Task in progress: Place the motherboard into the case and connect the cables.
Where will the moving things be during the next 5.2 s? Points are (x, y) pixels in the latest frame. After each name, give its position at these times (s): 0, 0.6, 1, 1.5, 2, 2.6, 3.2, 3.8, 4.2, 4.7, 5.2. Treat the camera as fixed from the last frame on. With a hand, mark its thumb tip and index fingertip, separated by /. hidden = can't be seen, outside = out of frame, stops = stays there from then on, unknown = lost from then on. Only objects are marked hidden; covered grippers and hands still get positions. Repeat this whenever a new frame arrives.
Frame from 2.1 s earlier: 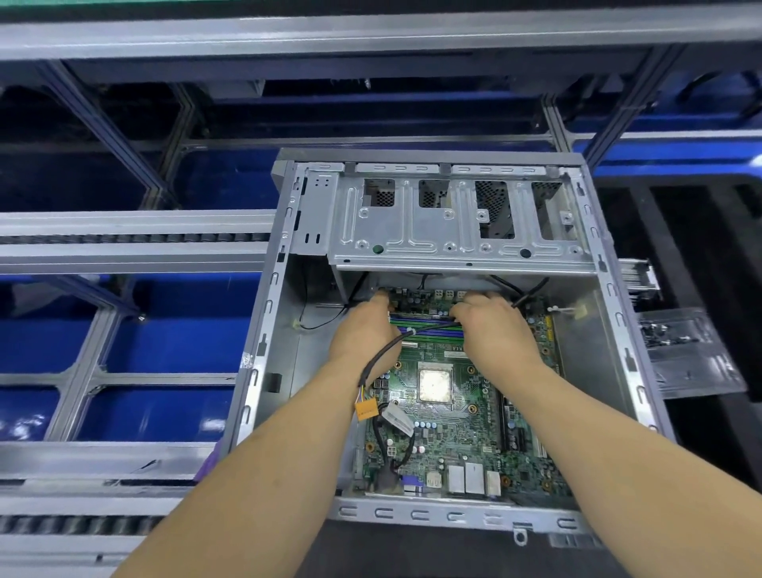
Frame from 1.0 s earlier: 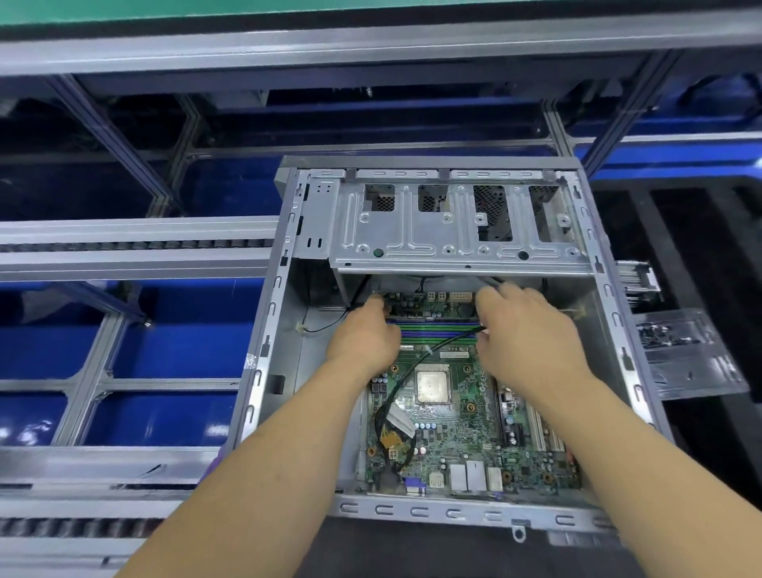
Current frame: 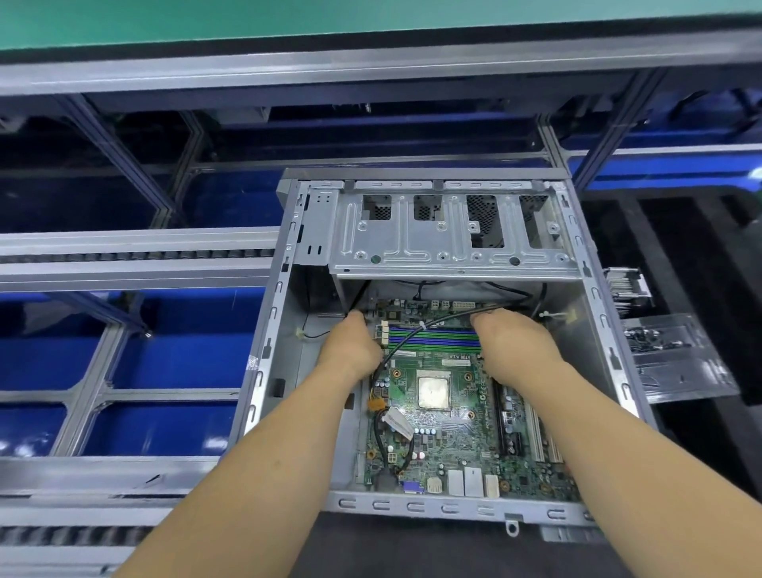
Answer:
open metal computer case: (438, 343) (438, 343) (438, 343) (438, 343) (438, 343) (438, 343) (438, 343) (438, 343) (430, 333) (425, 334) (424, 337)
black cable with orange connector: (419, 329) (419, 329) (419, 329) (419, 329) (419, 329) (419, 329) (419, 329) (446, 341) (378, 333) hidden hidden
black cable with yellow connector: (539, 300) (539, 300) (539, 300) (539, 300) (539, 300) (539, 300) (539, 300) (539, 300) (539, 300) (586, 357) (566, 361)
left hand: (365, 344)/(361, 327) (364, 341)/(381, 316) (366, 329)/(374, 304) (370, 327)/(372, 321) (369, 326)/(371, 324) (363, 333)/(373, 324) (381, 307)/(377, 319) (439, 346)/(439, 329) (329, 352)/(331, 342) (504, 367)/(503, 359) (517, 379)/(517, 372)
right hand: (504, 345)/(478, 329) (494, 352)/(481, 341) (429, 451)/(474, 456) (435, 475)/(472, 461) (440, 486)/(473, 467) (433, 469)/(477, 476) (495, 358)/(511, 379) (537, 296)/(545, 320) (585, 263)/(586, 265) (584, 263)/(583, 251) (585, 262)/(588, 239)

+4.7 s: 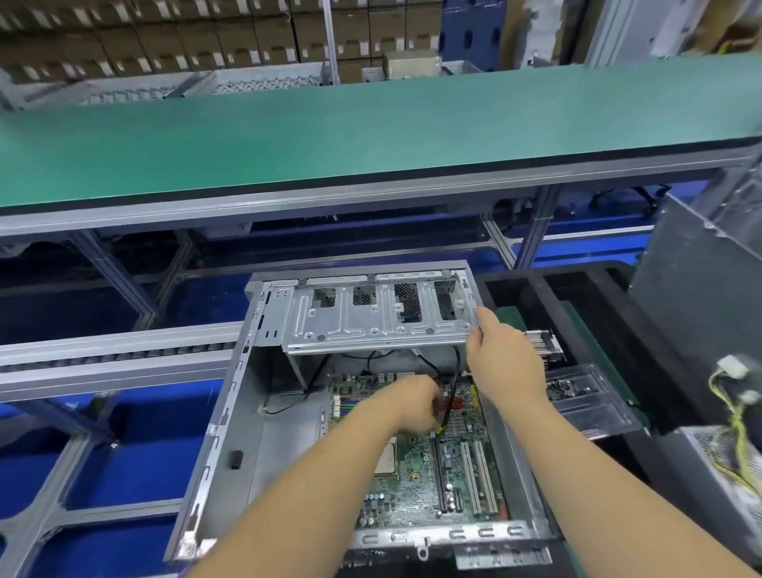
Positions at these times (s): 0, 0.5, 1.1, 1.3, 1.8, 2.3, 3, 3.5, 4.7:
black cable with orange connector: hidden hidden (352, 424) (352, 424) (352, 424) (358, 412) (368, 396) (328, 365) (381, 386)
black cable with yellow connector: (454, 391) (455, 404) (461, 383) (460, 383) (460, 387) (453, 393) (449, 391) (450, 362) (422, 377)
left hand: (434, 422)/(435, 415) (449, 433)/(450, 427) (449, 411)/(470, 409) (455, 404)/(469, 404) (438, 395)/(452, 385) (442, 391)/(463, 392) (366, 402)/(358, 415) (331, 369)/(332, 363) (373, 374)/(383, 378)
right hand: (477, 327)/(479, 318) (477, 326)/(480, 309) (477, 327)/(479, 309) (475, 326)/(478, 306) (477, 328)/(478, 307) (478, 328)/(477, 309) (480, 332)/(485, 325) (443, 398)/(460, 381) (392, 395)/(397, 431)

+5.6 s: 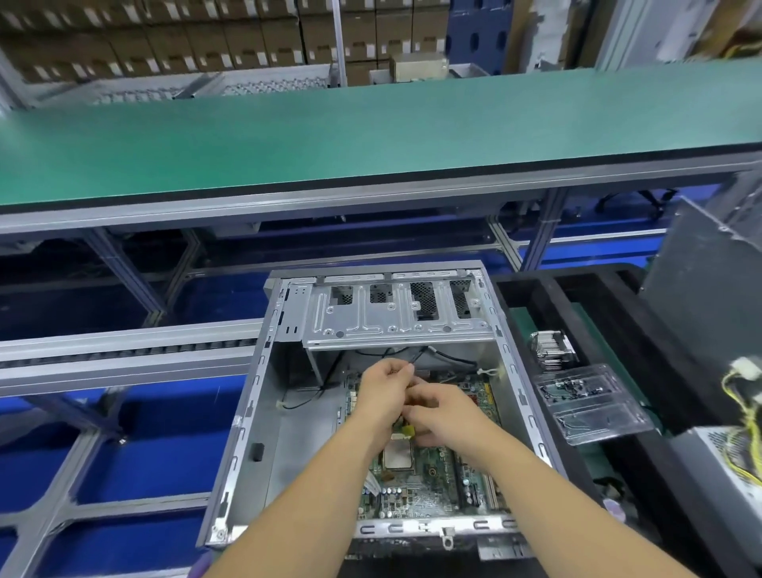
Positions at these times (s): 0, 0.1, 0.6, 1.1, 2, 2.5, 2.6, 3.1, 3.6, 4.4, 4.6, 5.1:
black cable with orange connector: (402, 379) (394, 379) (366, 385) (432, 384) (472, 413) (474, 374) (474, 372) (467, 365) (465, 367) (388, 376) stops
black cable with yellow connector: (408, 420) (406, 411) (403, 415) (439, 424) (427, 388) stops
left hand: (408, 369)/(416, 375) (390, 365)/(396, 369) (344, 397)/(356, 399) (400, 393)/(426, 381) (491, 441)/(468, 428) (478, 415)/(484, 407) (475, 417)/(482, 411) (474, 394)/(460, 380) (469, 391)/(459, 393) (353, 375)/(347, 394) (369, 367)/(365, 369) (421, 374)/(407, 389)
right hand: (401, 413)/(391, 412) (409, 408)/(401, 400) (400, 424)/(394, 408) (442, 368)/(446, 362) (500, 318)/(503, 296) (486, 322)/(498, 329) (487, 322)/(499, 330) (489, 321)/(503, 336) (490, 321)/(505, 339) stops

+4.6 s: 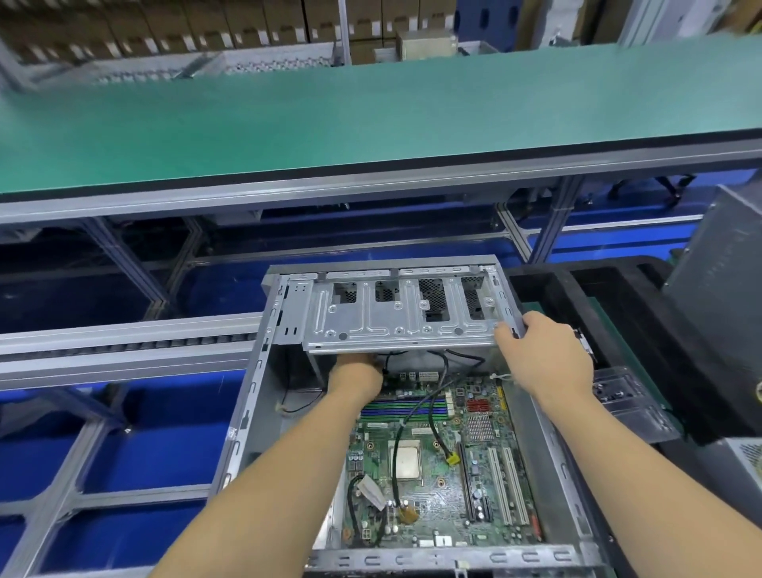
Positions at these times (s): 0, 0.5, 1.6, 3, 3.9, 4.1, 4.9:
left hand: (374, 367)/(370, 368) (429, 375)/(414, 392) (458, 353)/(458, 362) (491, 384)/(490, 387) (502, 388)/(492, 391) (493, 384)/(488, 391) (487, 381)/(485, 387)
right hand: (506, 322)/(523, 346) (507, 324)/(524, 346) (503, 323)/(520, 340) (503, 324)/(518, 343) (500, 324)/(521, 334) (500, 325)/(517, 339) (529, 364)/(516, 366)

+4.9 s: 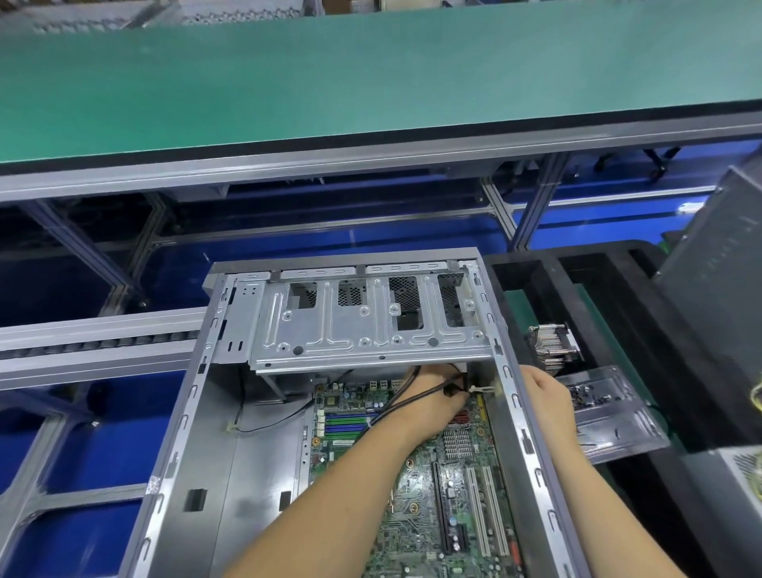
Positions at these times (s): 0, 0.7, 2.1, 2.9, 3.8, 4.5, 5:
left hand: (466, 390)/(464, 397) (463, 385)/(464, 389) (466, 381)/(477, 370) (463, 385)/(475, 375) (466, 383)/(478, 385) (466, 385)/(476, 388) (469, 385)/(469, 397)
right hand: (512, 372)/(498, 376) (511, 381)/(501, 398) (510, 387)/(511, 403) (511, 385)/(504, 400) (511, 385)/(501, 396) (514, 374)/(498, 375) (500, 338)/(491, 356)

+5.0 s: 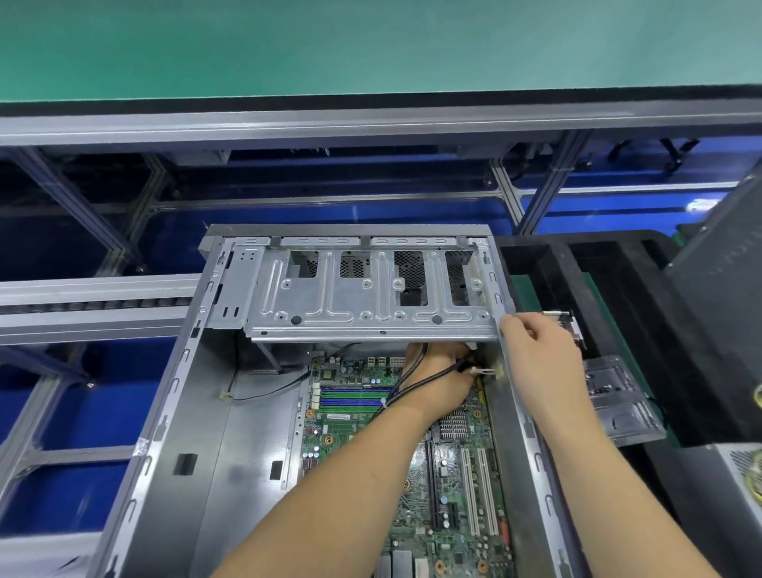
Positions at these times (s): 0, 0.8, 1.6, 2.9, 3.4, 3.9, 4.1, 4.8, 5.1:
open metal computer case: (346, 391) (339, 391) (336, 394) (330, 400) (333, 399) (336, 401) (339, 398) (351, 395) (350, 398)
black cable with orange connector: (407, 390) (407, 390) (407, 390) (407, 390) (407, 390) (407, 390) (407, 390) (401, 395) (414, 415)
left hand: (470, 366)/(469, 378) (468, 359)/(470, 354) (463, 367)/(474, 373) (475, 364)/(475, 375) (474, 366)/(475, 374) (473, 372)/(473, 378) (473, 369)/(471, 375) (357, 405)/(371, 400) (384, 416)/(380, 434)
right hand: (508, 319)/(497, 338) (508, 319)/(502, 344) (509, 318)/(500, 339) (508, 313)/(526, 343) (508, 315)/(526, 343) (507, 316)/(521, 344) (506, 314)/(520, 342) (513, 316)/(512, 348) (513, 317)/(515, 347)

